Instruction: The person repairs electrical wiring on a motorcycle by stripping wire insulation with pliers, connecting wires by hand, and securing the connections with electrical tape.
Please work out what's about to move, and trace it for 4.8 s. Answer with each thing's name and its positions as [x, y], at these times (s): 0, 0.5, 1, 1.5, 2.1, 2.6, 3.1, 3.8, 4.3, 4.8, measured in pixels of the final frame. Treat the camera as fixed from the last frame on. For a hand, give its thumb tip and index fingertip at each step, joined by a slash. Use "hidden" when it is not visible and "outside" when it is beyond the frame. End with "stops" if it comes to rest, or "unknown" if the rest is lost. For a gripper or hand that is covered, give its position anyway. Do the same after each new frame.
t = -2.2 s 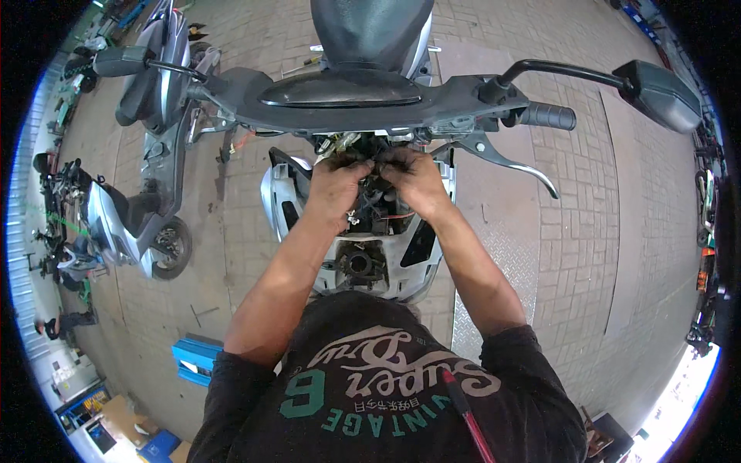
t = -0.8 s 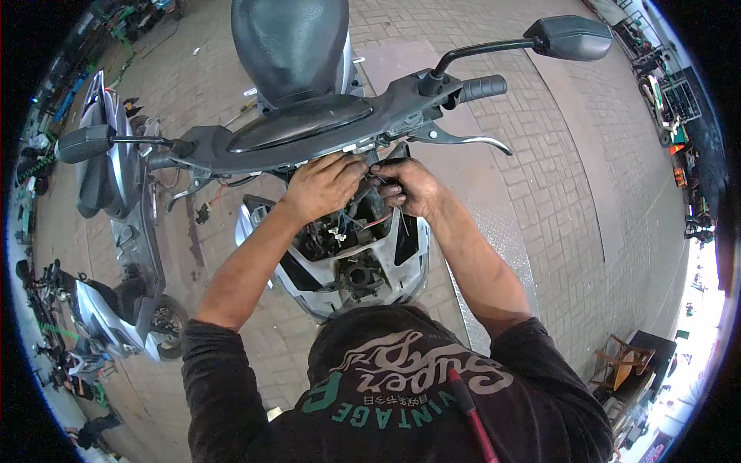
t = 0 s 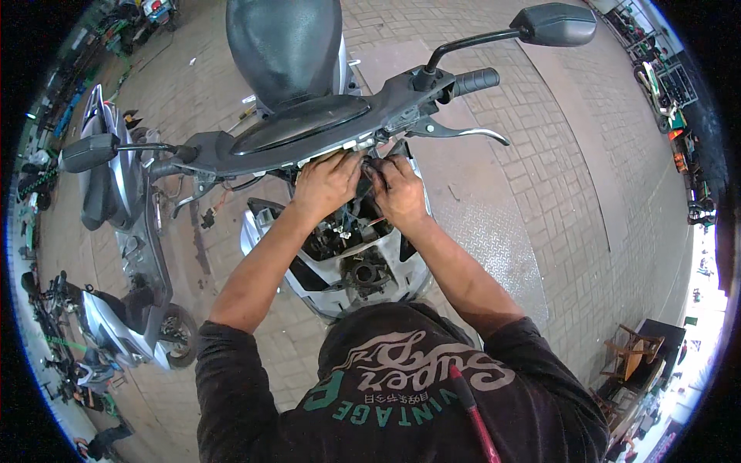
black electrical tape: [370, 169] [373, 170] [376, 169] [372, 171] [374, 170] [372, 169] [374, 168] [399, 179] [461, 228] hidden
left hand: [357, 166]/[360, 151] [352, 184]/[357, 158] [355, 174]/[362, 161] [358, 167]/[360, 157] [357, 173]/[360, 156] [352, 174]/[357, 154] [348, 177]/[362, 159] [350, 180]/[367, 161] [353, 173]/[358, 165] [355, 207]/[370, 190]
right hand: [376, 175]/[377, 165] [371, 165]/[372, 168] [376, 162]/[376, 164] [375, 174]/[376, 160] [375, 170]/[371, 172] [370, 172]/[372, 168] [375, 173]/[379, 160] [401, 186]/[407, 171] [458, 226]/[462, 224] [427, 211]/[428, 205]

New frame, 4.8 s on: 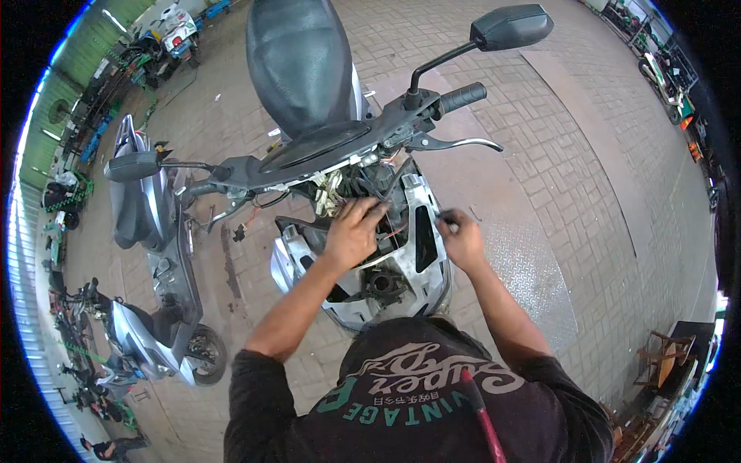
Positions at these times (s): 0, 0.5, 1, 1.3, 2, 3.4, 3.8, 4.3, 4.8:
small white connector with short wires: hidden hidden hidden hidden hidden [375, 321] [384, 336] [381, 332] [347, 319]
black bundle of motorcycle wires: [373, 196] [374, 194] [374, 205] [363, 223] stops
left hand: [371, 220]/[382, 203] [362, 177]/[364, 178] [374, 191]/[377, 194] [365, 247]/[363, 251] [375, 272]/[376, 266] [374, 324]/[371, 318] [387, 352]/[378, 332] [387, 344]/[375, 329] [343, 326]/[345, 315]
right hand: [438, 221]/[440, 217] [387, 205]/[385, 193] [398, 233]/[394, 224] [429, 273]/[426, 270] [394, 298]/[387, 280] [386, 331]/[384, 312] [394, 336]/[394, 325] [393, 328]/[391, 321] [388, 271]/[385, 257]

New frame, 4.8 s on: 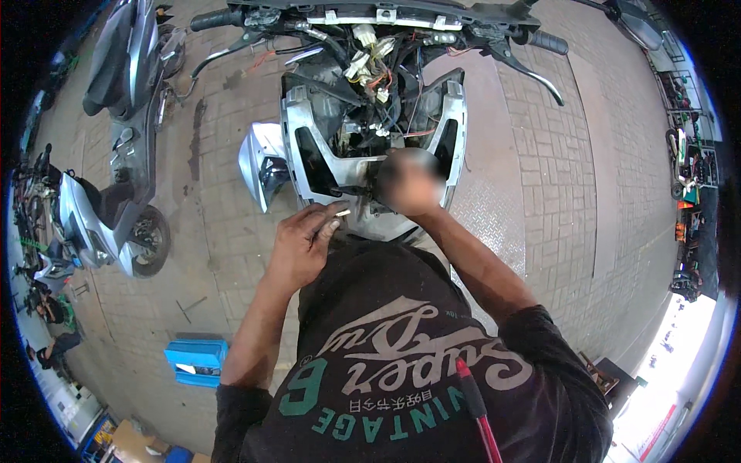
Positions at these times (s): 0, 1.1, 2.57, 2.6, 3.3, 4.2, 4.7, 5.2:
small white connector with short wires: [342, 214] [399, 194] [412, 202] [411, 202] [397, 189] [420, 196] [419, 221] [419, 202]
left hand: [335, 221]/[339, 209] [389, 199]/[387, 180] [388, 189]/[388, 181] [387, 189]/[388, 181] [364, 175]/[381, 163] [349, 168]/[369, 160] [395, 213]/[396, 190] [380, 202]/[388, 178]
right hand: [391, 176]/[393, 159] [405, 201]/[407, 180] [437, 185]/[435, 168] [439, 183]/[437, 166] [402, 199]/[410, 183] [424, 205]/[433, 189] [426, 232]/[431, 212] [408, 203]/[415, 183]

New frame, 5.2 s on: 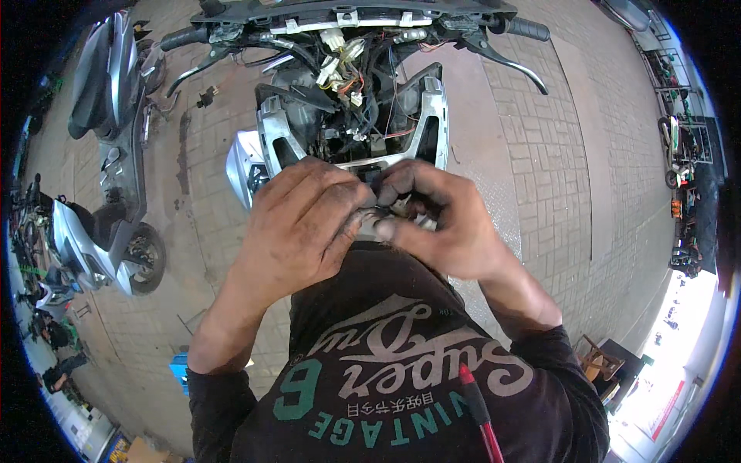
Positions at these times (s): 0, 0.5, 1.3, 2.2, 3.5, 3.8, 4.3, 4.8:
green and black pliers: hidden hidden hidden hidden hidden hidden [371, 208] [393, 213]
small white connector with short wires: [394, 213] [383, 192] [381, 202] [449, 171] [371, 179] stops
black bundle of motorcycle wires: [369, 106] [369, 106] [369, 106] [374, 88] [360, 95] [363, 96] [366, 95] [377, 100]
left hand: [353, 217]/[358, 193] [364, 193]/[359, 191] [350, 208]/[352, 192] [388, 93]/[376, 84] [361, 88]/[367, 93] [368, 87]/[367, 95] [369, 82]/[367, 91] [384, 90]/[388, 98]
right hand: [382, 215]/[388, 193] [388, 199]/[393, 197] [388, 208]/[388, 191] [440, 174]/[443, 170] [377, 225]/[375, 205] [370, 217]/[362, 197] [373, 219]/[379, 195] [389, 210]/[384, 210]

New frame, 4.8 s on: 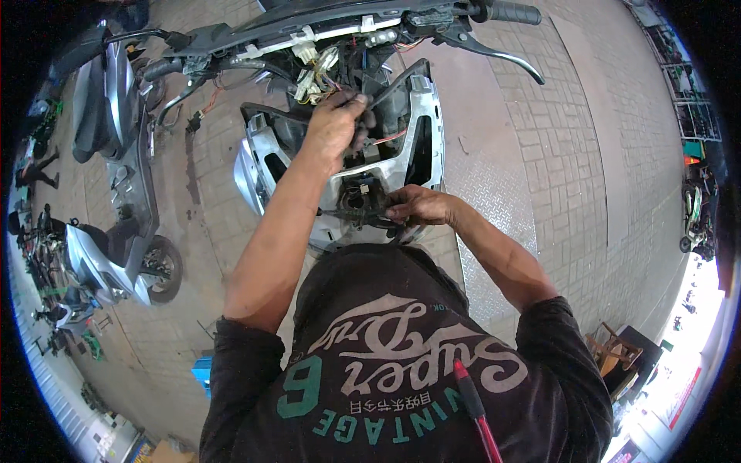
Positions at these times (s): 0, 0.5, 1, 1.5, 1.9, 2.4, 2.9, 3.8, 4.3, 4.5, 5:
green and black pliers: [391, 218] [407, 216] [419, 200] [413, 202] [430, 213] [433, 216] [432, 210] [433, 200] [449, 163] [457, 169] [462, 169]
black bundle of motorcycle wires: [362, 106] [417, 68] [390, 67] [390, 53] [387, 49] [388, 46] [395, 74] [380, 118] [401, 124] [414, 114] [428, 99]
left hand: [366, 97]/[372, 104] [423, 59]/[423, 56] [389, 55]/[396, 51] [393, 32]/[402, 29] [383, 25]/[395, 25] [385, 23]/[398, 17] [400, 71]/[403, 71] [386, 126]/[386, 119] [400, 137]/[410, 122] [410, 130]/[421, 118] [439, 107]/[435, 97]
right hand: [386, 216]/[383, 214] [414, 249]/[400, 229] [422, 220]/[423, 215] [417, 222]/[418, 218] [429, 230]/[430, 226] [432, 234]/[434, 232] [430, 229]/[435, 232] [430, 222]/[434, 218] [430, 182]/[429, 181] [440, 185]/[437, 183] [448, 186]/[445, 192]

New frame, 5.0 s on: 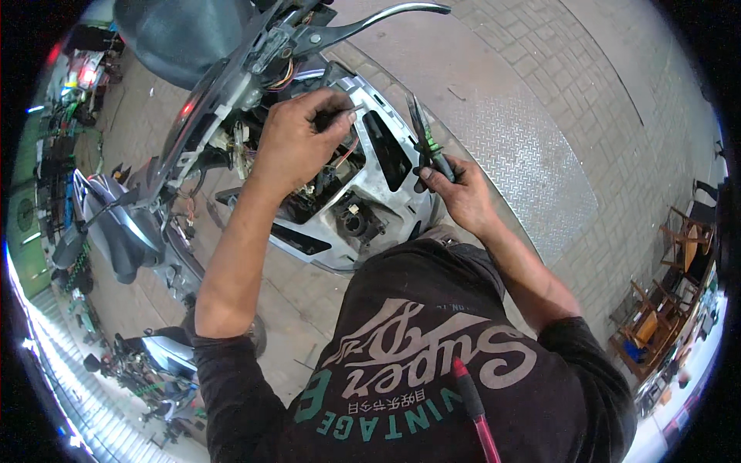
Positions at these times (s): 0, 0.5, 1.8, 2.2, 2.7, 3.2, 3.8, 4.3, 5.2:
green and black pliers: [430, 146] [411, 135] [356, 113] [352, 107] [355, 98] [355, 97] [357, 89] [535, 85] [469, 138]
black bundle of motorcycle wires: [340, 111] [332, 105] [317, 103] [316, 98] [319, 79] [319, 76] [327, 71] [322, 80] [303, 125]
left hand: [351, 115]/[344, 105] [336, 111]/[331, 103] [332, 112]/[321, 107] [326, 112]/[317, 103] [328, 100]/[323, 84] [329, 95]/[320, 81] [333, 86]/[326, 71] [332, 95]/[317, 79] [363, 159]/[372, 137]
right hand: [422, 172]/[425, 177] [405, 165]/[404, 170] [356, 151]/[374, 156] [361, 151]/[377, 154] [361, 135]/[373, 134] [366, 137]/[377, 138] [360, 122]/[374, 127] [514, 87]/[513, 89] [461, 159]/[467, 164]

